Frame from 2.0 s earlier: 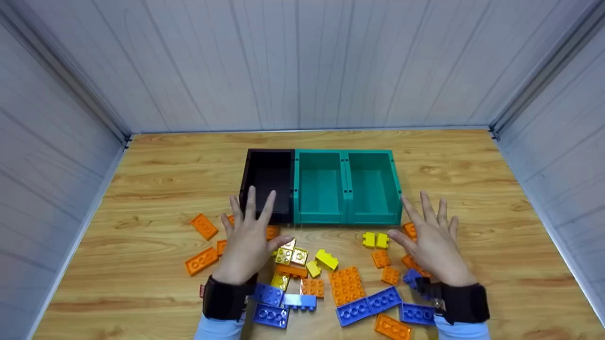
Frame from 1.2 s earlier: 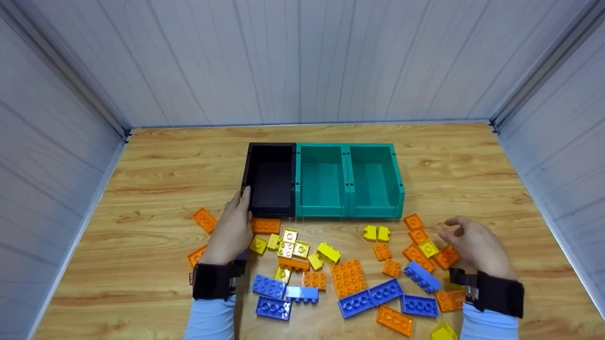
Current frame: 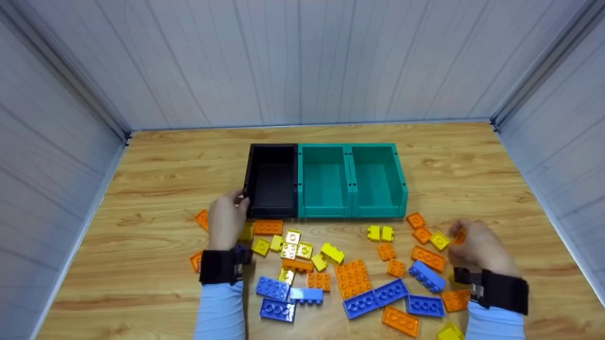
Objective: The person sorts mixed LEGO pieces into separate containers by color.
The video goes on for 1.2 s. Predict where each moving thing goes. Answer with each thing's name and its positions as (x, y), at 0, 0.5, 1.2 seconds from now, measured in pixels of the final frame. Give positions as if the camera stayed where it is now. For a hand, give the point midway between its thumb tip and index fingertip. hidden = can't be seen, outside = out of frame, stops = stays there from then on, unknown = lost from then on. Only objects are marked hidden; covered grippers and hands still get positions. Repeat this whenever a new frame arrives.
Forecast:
orange rectangular brick: (460, 235) (462, 238) (386, 160)
right hand: (448, 243) (450, 239) (382, 164)

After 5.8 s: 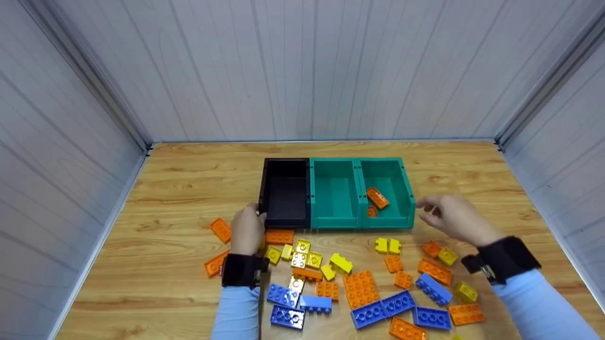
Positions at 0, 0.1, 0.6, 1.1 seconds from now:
small orange square brick: (432, 249) (432, 249) (431, 246) (436, 230)

